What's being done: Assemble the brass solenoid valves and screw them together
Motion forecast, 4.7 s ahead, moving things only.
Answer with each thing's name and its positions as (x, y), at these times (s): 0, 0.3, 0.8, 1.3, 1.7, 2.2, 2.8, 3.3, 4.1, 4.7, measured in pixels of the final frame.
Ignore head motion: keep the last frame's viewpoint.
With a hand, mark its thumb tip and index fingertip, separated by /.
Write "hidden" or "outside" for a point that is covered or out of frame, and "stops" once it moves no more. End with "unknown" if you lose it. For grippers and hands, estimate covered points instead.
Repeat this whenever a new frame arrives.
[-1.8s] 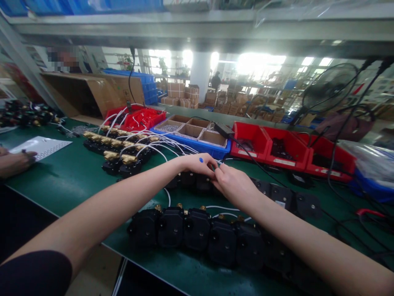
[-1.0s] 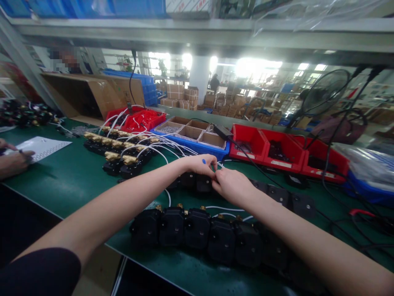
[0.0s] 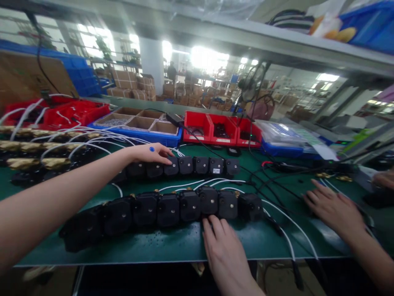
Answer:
small black screw: hidden hidden (195, 201) (181, 163) (183, 162) (179, 158) hidden hidden hidden hidden
small black screw: hidden hidden hidden hidden hidden hidden hidden hidden (205, 203) (197, 162)
left hand: (174, 165)/(175, 158) (174, 166)/(175, 159) (168, 174)/(178, 160) (179, 172)/(188, 163) (180, 166)/(187, 162) (178, 164)/(184, 161) (183, 165)/(185, 159) (191, 166)/(190, 157) (189, 166)/(190, 158) (193, 170)/(200, 160)
right hand: (212, 234)/(204, 218) (205, 235)/(197, 229) (201, 205)/(192, 205) (183, 168)/(184, 165) (183, 167)/(186, 165) (183, 167)/(185, 162) (198, 189)/(205, 195) (200, 229)/(196, 222) (210, 206)/(204, 204) (200, 166)/(199, 163)

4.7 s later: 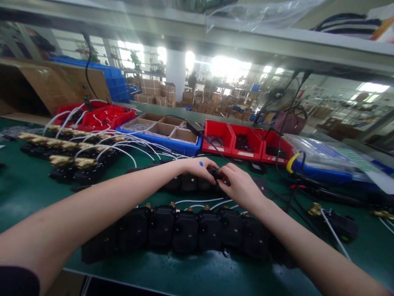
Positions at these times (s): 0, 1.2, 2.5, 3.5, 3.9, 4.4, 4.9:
small black screw: hidden hidden hidden hidden hidden (247, 248) (247, 178)
left hand: (213, 185)/(220, 174) (220, 179)/(218, 175) (216, 176)/(216, 175) (218, 179)/(218, 170) (219, 183)/(218, 173) (237, 174)/(231, 174) (231, 180)/(237, 175)
right hand: (220, 181)/(220, 178) (221, 178)/(219, 176) (215, 179)/(220, 173) (227, 184)/(235, 188) (240, 279)/(221, 250) (258, 252)/(247, 249) (252, 183)/(247, 180)

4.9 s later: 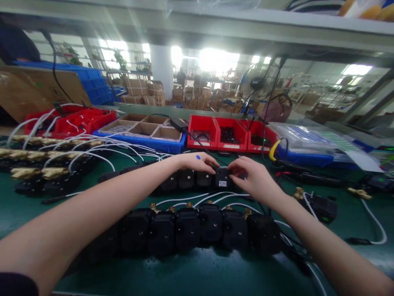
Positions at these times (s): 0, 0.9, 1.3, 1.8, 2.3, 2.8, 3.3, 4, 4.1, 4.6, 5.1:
small black screw: (228, 172) (219, 172) (222, 171) hidden hidden hidden hidden hidden hidden hidden hidden
small black screw: hidden hidden hidden hidden hidden hidden hidden (255, 199) (251, 174) (237, 172) (238, 173)
left hand: (213, 175)/(220, 169) (219, 175)/(223, 171) (220, 174)/(223, 171) (221, 176)/(220, 171) (225, 176)/(221, 171) (225, 177)/(222, 172) (225, 176)/(222, 172) (226, 176)/(222, 171) (228, 175)/(223, 169) (235, 178)/(239, 175) (236, 177)/(240, 174)
right hand: (233, 177)/(229, 174) (219, 179)/(221, 174) (220, 178)/(226, 175) (223, 180)/(222, 175) (242, 182)/(240, 184) (238, 286)/(216, 249) (233, 286)/(217, 252) (261, 203)/(253, 200) (254, 179)/(251, 176) (241, 175)/(238, 176) (241, 176)/(239, 173)

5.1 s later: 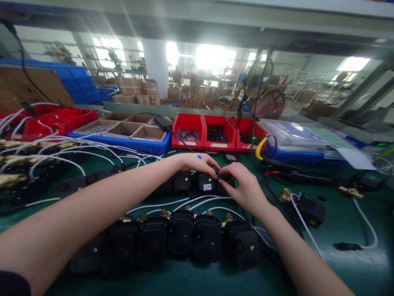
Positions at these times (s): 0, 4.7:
left hand: (217, 180)/(223, 176) outside
right hand: (222, 179)/(220, 176) outside

